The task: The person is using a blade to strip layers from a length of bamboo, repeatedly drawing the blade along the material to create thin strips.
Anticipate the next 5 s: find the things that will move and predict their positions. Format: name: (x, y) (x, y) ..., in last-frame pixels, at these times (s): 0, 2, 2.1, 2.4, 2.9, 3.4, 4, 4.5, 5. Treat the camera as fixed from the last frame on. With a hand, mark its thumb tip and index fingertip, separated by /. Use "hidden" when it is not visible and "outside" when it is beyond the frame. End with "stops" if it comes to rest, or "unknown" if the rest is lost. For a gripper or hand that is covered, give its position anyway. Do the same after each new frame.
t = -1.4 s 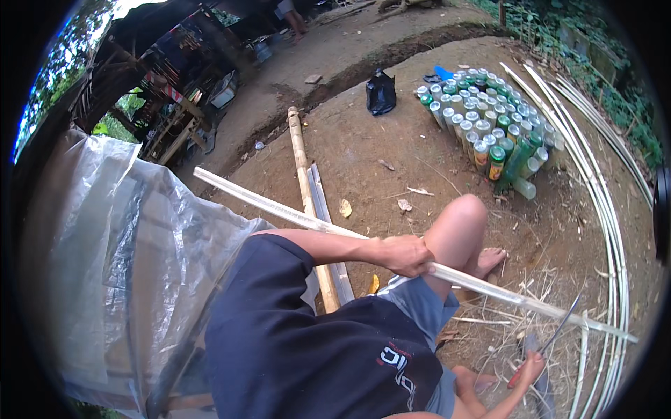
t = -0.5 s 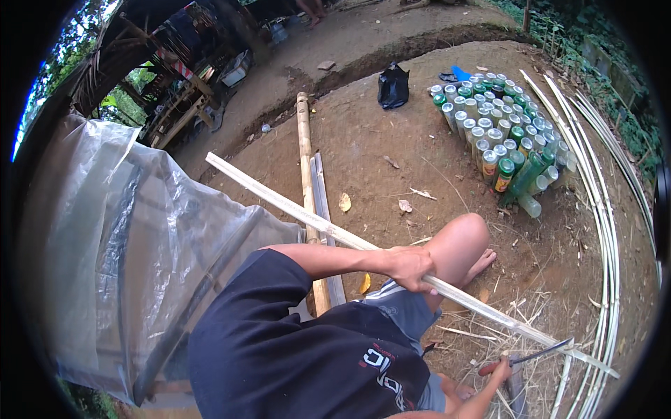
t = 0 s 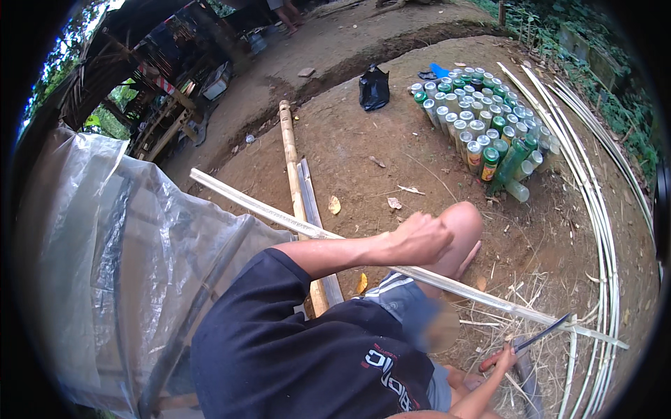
long pale bamboo strip: (438, 281) (441, 278) (440, 272) (446, 276) (444, 274) (443, 275) (442, 275) (449, 282) (499, 294)
machete with orange-brown handle: (529, 341) (521, 340) (525, 344) (528, 349) (528, 349) (527, 348) (527, 349) (531, 355) (538, 342)
left hand: (446, 248)/(437, 243) (494, 298)/(480, 302) (493, 294)/(480, 299) (492, 296)/(476, 300) (494, 297)/(478, 300) (492, 299)/(479, 296) (492, 300)/(476, 299) (490, 293)/(478, 296) (478, 284)/(463, 286)
right hand: (507, 343)/(506, 348) (501, 371)/(506, 373) (506, 370)/(509, 373) (500, 371)/(505, 374) (501, 370)/(505, 373) (500, 369)/(503, 371) (500, 369)/(503, 371) (509, 370)/(511, 375) (514, 370)/(516, 373)

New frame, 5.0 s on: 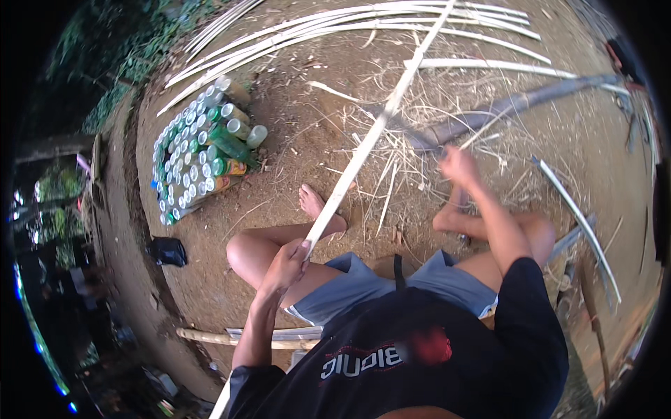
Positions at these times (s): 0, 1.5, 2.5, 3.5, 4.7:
long pale bamboo strip: (327, 213) (326, 219) (324, 218) (329, 217) (294, 258)
machete with orange-brown handle: (410, 132) (397, 151) (405, 123) (379, 183) (340, 259)
left hand: (310, 242)/(310, 259) (299, 255)/(299, 273) (285, 284)/(289, 301) (291, 297)/(289, 305) (275, 300)/(274, 301)
right hand: (440, 161)/(444, 158) (434, 177)/(436, 176) (435, 153)/(436, 152) (431, 173)/(432, 171) (395, 262)/(394, 255)

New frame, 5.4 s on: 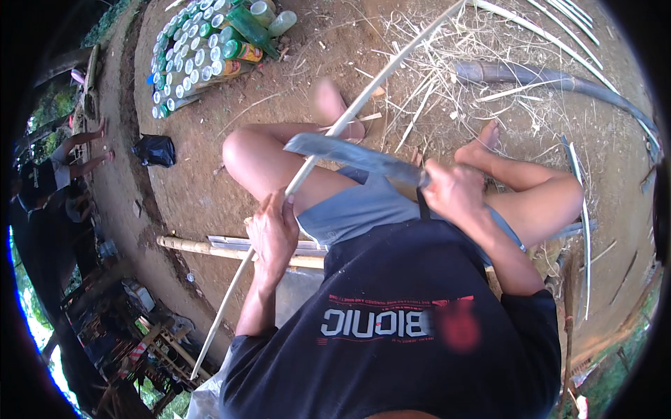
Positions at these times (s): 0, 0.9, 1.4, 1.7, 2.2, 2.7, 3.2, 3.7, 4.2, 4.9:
long pale bamboo strip: (315, 160) (323, 167) (332, 154) (336, 146) (342, 154) (344, 153) (347, 137) (353, 121) (329, 124) (317, 127)
machete with orange-brown handle: (367, 160) (389, 143) (375, 178) (376, 170) (385, 176) (442, 94) (410, 133) (470, 61) (468, 60) (441, 68)
left hand: (288, 196)/(285, 194) (300, 200)/(297, 199) (300, 200)/(297, 199) (299, 201)/(296, 195) (308, 205)/(305, 194) (303, 213)/(302, 201) (298, 207)/(295, 198) (289, 208)/(291, 197) (277, 196)/(277, 181) (270, 194)/(271, 172)
right hand: (433, 182)/(436, 176) (451, 174)/(452, 167) (443, 192)/(444, 187) (446, 184)/(446, 178) (452, 195)/(454, 191) (480, 147)/(483, 145) (473, 151)/(472, 142) (494, 99)/(493, 94) (477, 97)/(482, 101) (454, 100)/(456, 107)

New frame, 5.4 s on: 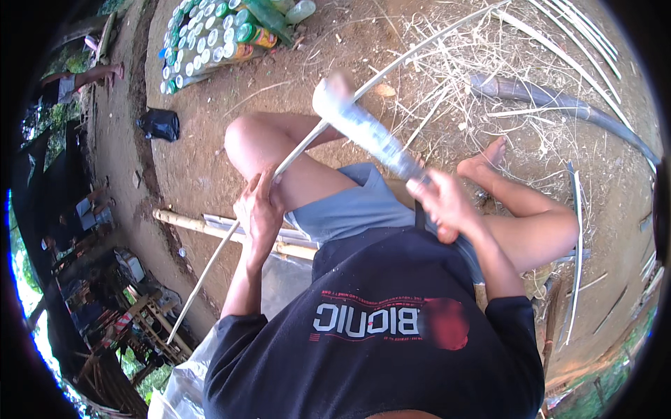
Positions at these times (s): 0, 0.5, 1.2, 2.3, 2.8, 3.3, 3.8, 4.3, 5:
long pale bamboo strip: (305, 144) (303, 147) (323, 136) (314, 149) (307, 152) (325, 133) (327, 125) (327, 133) (314, 146)
machete with orange-brown handle: (380, 144) (412, 116) (475, 63) (387, 156) (370, 164) (458, 87) (480, 79) (457, 93) (441, 99)
left hand: (270, 187)/(276, 165) (272, 187)/(275, 167) (282, 179)/(278, 191) (283, 178)/(277, 193) (282, 176)/(277, 196) (281, 177)/(274, 198) (276, 178)/(268, 198) (278, 184)/(274, 200) (280, 182)/(274, 197)
right hand: (410, 183)/(419, 191) (426, 163)/(426, 175) (482, 89)/(476, 101) (413, 195)/(421, 201) (407, 200)/(411, 199) (464, 114)/(464, 129) (481, 104)/(479, 115) (469, 125)/(467, 135) (443, 140)/(442, 150)

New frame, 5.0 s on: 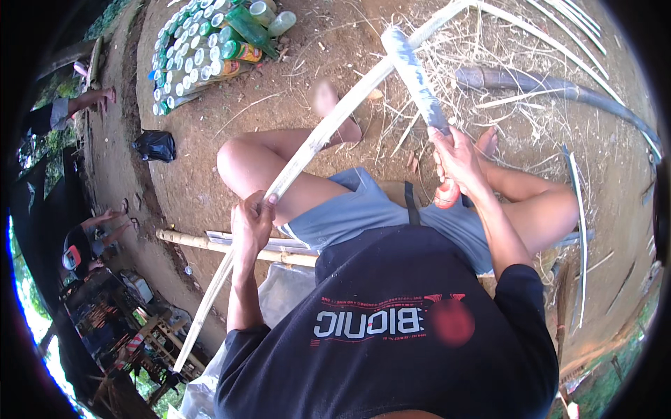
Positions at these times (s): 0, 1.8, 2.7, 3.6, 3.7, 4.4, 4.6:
long pale bamboo strip: (304, 156) (314, 157) (340, 167) (325, 189) (319, 196) (327, 182) (341, 141)
machete with orange-brown handle: (424, 96) (383, 146) (438, 125) (439, 138) (439, 136) (439, 128) (463, 124)
left hand: (274, 194)/(270, 209) (285, 185)/(288, 207) (336, 172)/(331, 167) (316, 166)/(313, 165) (298, 176)/(292, 176) (287, 242)/(280, 252) (279, 230)/(270, 245)
right hand: (429, 136)/(431, 146) (408, 187)/(411, 193) (439, 139)/(439, 149) (438, 149)/(444, 153) (439, 148)/(444, 152) (443, 138)/(442, 154) (462, 141)/(461, 146)

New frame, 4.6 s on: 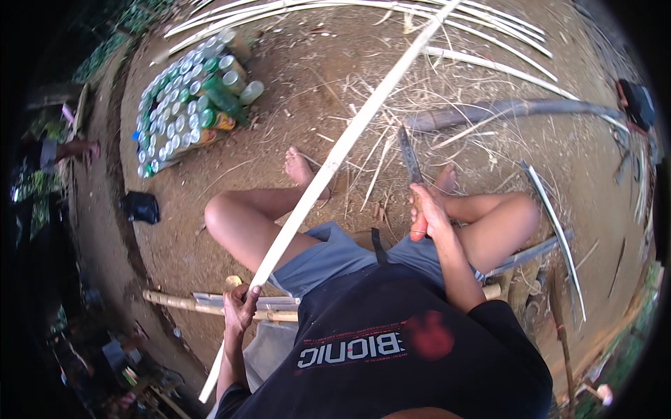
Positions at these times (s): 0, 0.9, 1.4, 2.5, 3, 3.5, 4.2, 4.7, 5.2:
long pale bamboo strip: (306, 203) (301, 214) (305, 209) (305, 214) (301, 221) (305, 218) (317, 217) stops
machete with orange-brown handle: (413, 170) (412, 119) (404, 102) (352, 180) (346, 212) (375, 164) (373, 175) (370, 186) (358, 206)
left hand: (260, 285)/(254, 300) (274, 260)/(271, 281) (276, 257)/(272, 278) (278, 255)/(274, 275) (281, 256)/(279, 269) (289, 259)/(285, 272) (299, 258)/(295, 272) stops
right hand: (414, 185)/(414, 190) (421, 141)/(410, 153) (411, 116)/(416, 133) (368, 188)/(378, 209) (367, 204)/(387, 218) (384, 183)/(393, 203) (385, 197)/(398, 212) (388, 194)/(400, 211) (380, 213)/(393, 222)

